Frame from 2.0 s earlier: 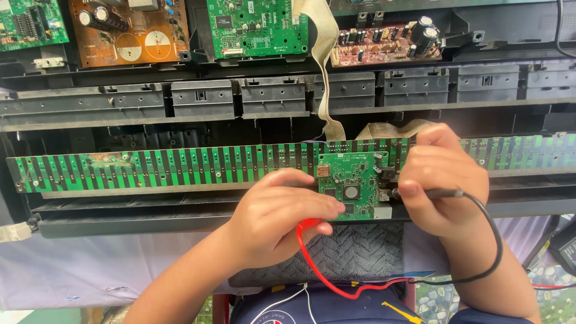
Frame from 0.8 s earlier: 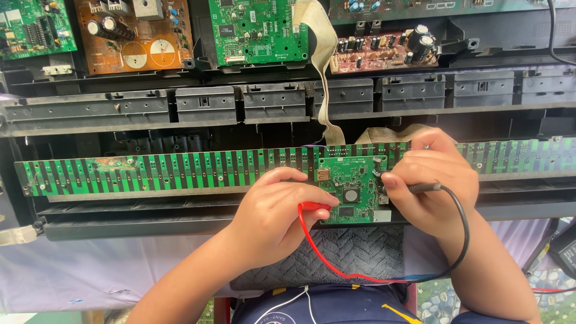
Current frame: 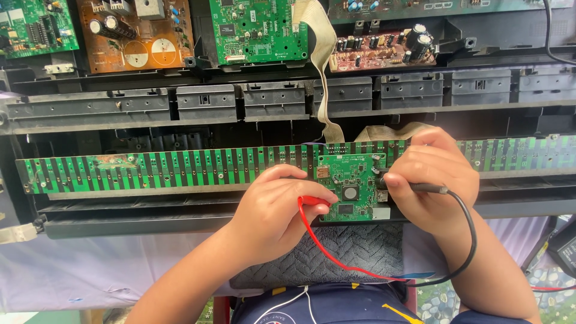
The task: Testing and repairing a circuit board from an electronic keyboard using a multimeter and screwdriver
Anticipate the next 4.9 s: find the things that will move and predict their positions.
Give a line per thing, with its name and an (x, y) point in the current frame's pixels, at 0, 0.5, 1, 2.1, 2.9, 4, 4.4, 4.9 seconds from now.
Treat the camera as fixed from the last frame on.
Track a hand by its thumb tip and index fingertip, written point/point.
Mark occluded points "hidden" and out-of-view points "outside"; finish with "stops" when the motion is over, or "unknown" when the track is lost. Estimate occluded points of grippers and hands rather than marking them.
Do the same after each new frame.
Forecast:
small green circuit board with ports: (353, 188) (353, 189) (354, 189) (350, 191) (352, 191) (341, 211) (347, 208) (377, 199)
red multimeter probe: (312, 200) (312, 200) (313, 200) (311, 202) (304, 213) (328, 279) (426, 285) (559, 293)
black multimeter probe: (419, 186) (422, 185) (444, 174) (405, 190) (406, 191) hidden hidden hidden
left hand: (326, 206)/(327, 202) (325, 206)/(328, 202) (326, 206)/(327, 203) (323, 209)/(326, 203) (325, 212)/(324, 201) (329, 254)/(338, 244) (347, 247)/(359, 244) (360, 218)/(355, 174)
right hand: (385, 169)/(390, 185) (391, 165)/(397, 186) (425, 153)/(420, 166) (369, 181)/(375, 187) (369, 183)/(375, 189) (341, 286)/(334, 281) (343, 271)/(353, 269) (558, 309)/(556, 320)

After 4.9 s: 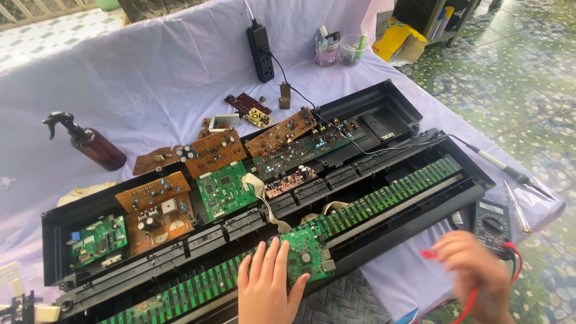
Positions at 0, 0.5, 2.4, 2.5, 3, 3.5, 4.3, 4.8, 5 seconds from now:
small green circuit board with ports: (306, 255) (306, 240) (308, 241) (308, 241) (314, 244) (339, 249) (309, 291) (271, 272) (270, 269)
red multimeter probe: (432, 255) (500, 305) hidden hidden hidden hidden hidden hidden hidden
left hand: (306, 275)/(283, 245) (310, 265)/(286, 232) (317, 274)/(282, 234) (315, 274)/(282, 233) (311, 267)/(293, 242) (302, 290)/(259, 251) (269, 296)/(280, 231) (236, 274)/(273, 238) (227, 280)/(267, 252)
right hand: (442, 266)/(445, 273) (527, 300)/(511, 296) (532, 240)/(523, 228) (494, 244)/(486, 230) (336, 251)/(328, 223) (362, 256)/(351, 247) (327, 285)/(314, 272) (291, 265)/(285, 251) (283, 249)/(280, 225)

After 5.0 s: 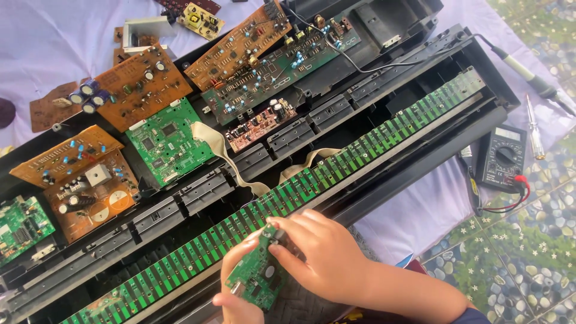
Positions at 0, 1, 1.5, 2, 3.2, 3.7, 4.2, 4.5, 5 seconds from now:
small green circuit board with ports: (260, 272) (242, 258) (236, 261) (240, 255) (247, 244) (249, 248) (251, 251) (249, 250) (242, 255)
clear-handled screwdriver: (534, 129) (534, 129) (440, 181) (376, 216) (314, 160) (310, 157) (297, 150) stops
left hand: (208, 288)/(255, 243) (188, 250)/(225, 217) (181, 248)/(228, 212) (195, 237)/(240, 206) (206, 233)/(254, 202) (205, 231)/(253, 200) (201, 231)/(256, 200) (197, 230)/(254, 199) (187, 235)/(249, 203)
right hand: (275, 250)/(270, 219) (556, 154)/(565, 148) unknown

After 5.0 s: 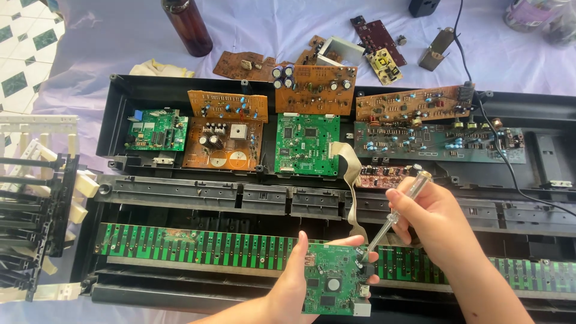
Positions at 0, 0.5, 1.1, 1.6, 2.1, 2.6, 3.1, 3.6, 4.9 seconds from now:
clear-handled screwdriver: (399, 211) (408, 219) (414, 225) (410, 223) (420, 222) (417, 224) (401, 228) (401, 238) (404, 247)
right hand: (393, 196)/(396, 206) (407, 203)/(407, 211) (414, 207)/(411, 218) (414, 206)/(410, 216) (428, 207)/(423, 216) (423, 210)/(418, 218) (399, 217)/(394, 223) (404, 229)/(396, 229) (404, 237)/(401, 238)

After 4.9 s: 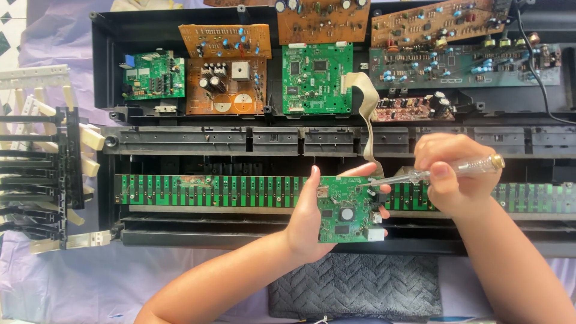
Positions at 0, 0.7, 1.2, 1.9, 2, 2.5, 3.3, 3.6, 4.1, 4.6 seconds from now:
small green circuit board with ports: (349, 210) (348, 211) (349, 213) (354, 215) (353, 214) (349, 214) (353, 221) stops
clear-handled screwdriver: (432, 174) (431, 172) (434, 177) (443, 178) (427, 181) (399, 190) (413, 201) (414, 202) (425, 221) (397, 221)
left hand: (316, 164)/(374, 163) (317, 165)/(374, 166) (319, 167)/(377, 167) (323, 169)/(382, 169) (322, 170)/(381, 169) (316, 166)/(374, 168) (323, 177)/(387, 184) (324, 179)/(386, 187) (324, 184)/(376, 183) (323, 180)/(359, 185)
right hand: (434, 163)/(430, 164) (438, 161)/(433, 156) (439, 167)/(435, 160) (450, 173)/(428, 168) (432, 180)/(414, 176) (400, 187)/(381, 188) (423, 198)/(391, 201) (426, 199)/(394, 203) (428, 221)/(401, 221) (393, 230)/(374, 224)

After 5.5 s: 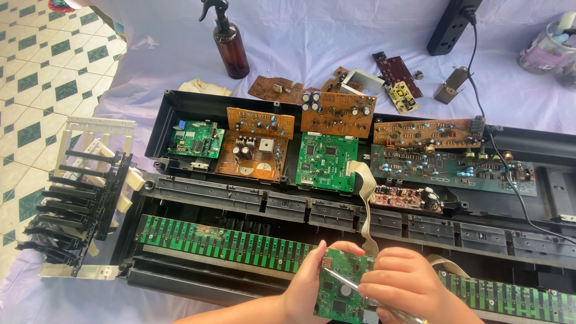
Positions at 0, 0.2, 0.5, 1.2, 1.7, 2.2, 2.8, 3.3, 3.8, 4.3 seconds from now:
clear-handled screwdriver: (371, 293) (374, 295) (382, 291) (388, 280) (392, 272) (392, 266) (393, 267) (397, 268) (386, 277) (390, 268)
left hand: (325, 243)/(357, 251) (324, 242)/(356, 251) (322, 241)/(355, 250) (325, 243)/(358, 253) (328, 243)/(360, 253) (332, 247)/(373, 257) (331, 246)/(375, 257) (329, 244)/(373, 254) stops
right hand: (370, 305)/(359, 293) (376, 305)/(362, 294) (383, 301)/(368, 289) (386, 283)/(378, 276) (391, 268)/(380, 267) (397, 260)/(384, 261) (401, 262)/(388, 264) (398, 263)/(388, 266) (385, 274)/(378, 274) (390, 266)/(381, 266)

